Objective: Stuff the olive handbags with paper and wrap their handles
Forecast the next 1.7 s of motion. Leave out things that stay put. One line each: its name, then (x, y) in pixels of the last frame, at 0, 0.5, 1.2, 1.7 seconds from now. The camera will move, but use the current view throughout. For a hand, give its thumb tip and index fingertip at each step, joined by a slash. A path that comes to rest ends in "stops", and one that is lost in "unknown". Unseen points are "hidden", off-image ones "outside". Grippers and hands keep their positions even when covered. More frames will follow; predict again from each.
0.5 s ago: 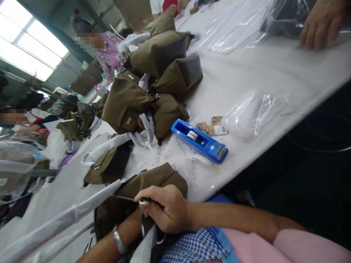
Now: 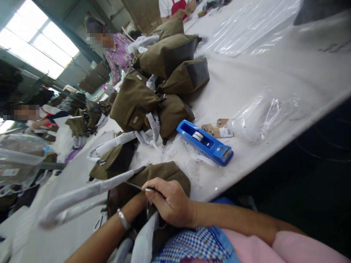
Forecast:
olive handbag with white-wrapped handles: (151, 197) (133, 221) (115, 244) outside
right hand: (149, 193)/(143, 191) (163, 166)/(163, 157) (153, 187)/(152, 179) outside

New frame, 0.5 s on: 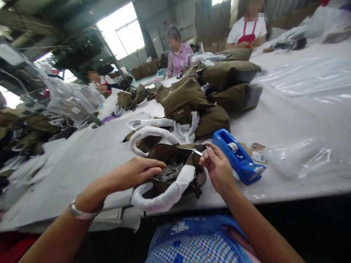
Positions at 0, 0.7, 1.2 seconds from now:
olive handbag with white-wrapped handles: (175, 174) (151, 184) (143, 195)
left hand: (162, 173)/(169, 169) (119, 179)/(128, 172) (112, 184)/(107, 180)
right hand: (209, 148)/(206, 144) (190, 162)/(189, 157) (161, 205)/(152, 204)

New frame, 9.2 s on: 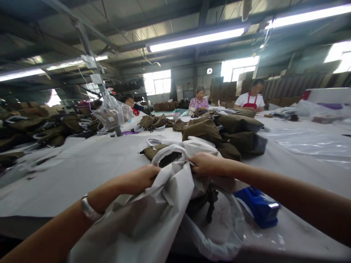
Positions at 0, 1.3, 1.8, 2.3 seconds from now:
large white stuffing paper sheet: (162, 197) (151, 198) (145, 198) (153, 168)
left hand: (168, 183)/(169, 185) (160, 191)/(168, 186) (103, 213)/(106, 203) unknown
right hand: (192, 168)/(190, 170) (173, 187)/(163, 177) (175, 193)/(157, 181) (165, 174)/(150, 156)

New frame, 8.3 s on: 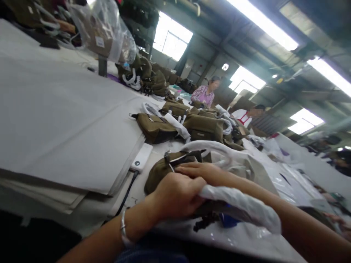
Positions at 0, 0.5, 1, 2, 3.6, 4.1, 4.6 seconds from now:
olive handbag with white-wrapped handles: (175, 183) (180, 191) (180, 191) (180, 191) (167, 205) (168, 210) (165, 215)
large white stuffing paper sheet: (236, 169) (283, 206) (263, 180) (285, 179) (196, 195) (194, 193) (185, 221)
left hand: (206, 194)/(199, 193) (251, 187)/(245, 184) (254, 183)/(259, 175) (239, 176)/(265, 154) (205, 203)/(199, 202) (202, 200)/(202, 190) (199, 208)/(200, 204)
right hand: (194, 187)/(183, 174) (277, 211)/(263, 187) (252, 186)/(238, 175) (288, 204)/(287, 187) (218, 177)/(214, 172) (228, 196)/(223, 192) (235, 216)/(233, 214)

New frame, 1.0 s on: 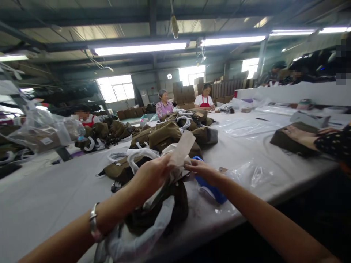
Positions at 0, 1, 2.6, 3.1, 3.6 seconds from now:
olive handbag with white-wrapped handles: (159, 206) (159, 206) (144, 232) (148, 234) (145, 242)
large white stuffing paper sheet: (177, 159) (165, 156) (163, 203) (164, 202) (164, 232)
left hand: (171, 167)/(175, 157) (159, 170)/(156, 147) (166, 204)/(165, 207) (166, 204)/(170, 193) (169, 212)/(175, 206)
right hand: (185, 165)/(181, 162) (174, 170)/(168, 161) (165, 176)/(162, 175) (179, 185)/(176, 184) (185, 197)/(177, 199)

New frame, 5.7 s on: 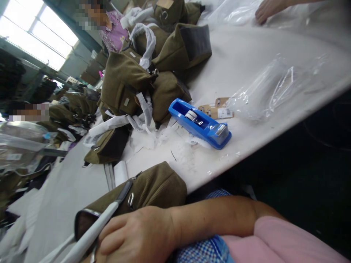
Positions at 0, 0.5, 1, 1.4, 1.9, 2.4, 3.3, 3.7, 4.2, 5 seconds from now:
olive handbag with white-wrapped handles: (140, 205) (143, 197) outside outside outside outside outside (113, 254) outside (123, 195)
large white stuffing paper sheet: hidden hidden hidden (137, 257) outside outside hidden hidden hidden hidden
right hand: outside outside/(109, 257) (98, 225)/(139, 216) (129, 173)/(132, 159) (121, 184)/(135, 171) (129, 196)/(152, 194) (127, 172)/(144, 173) (128, 168)/(147, 168) (140, 171)/(158, 169) (152, 170)/(158, 142)

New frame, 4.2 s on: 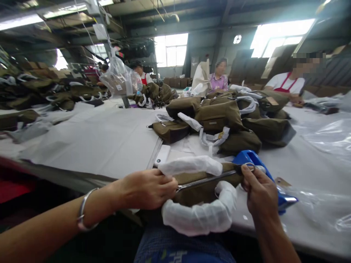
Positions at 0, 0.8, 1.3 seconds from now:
olive handbag with white-wrapped handles: (197, 194) (200, 168) (201, 168)
left hand: (172, 193)/(175, 192) (182, 170)/(171, 153) (165, 136)/(176, 140)
right hand: (241, 166)/(243, 176) (233, 173)/(234, 161) (224, 178)/(247, 164)

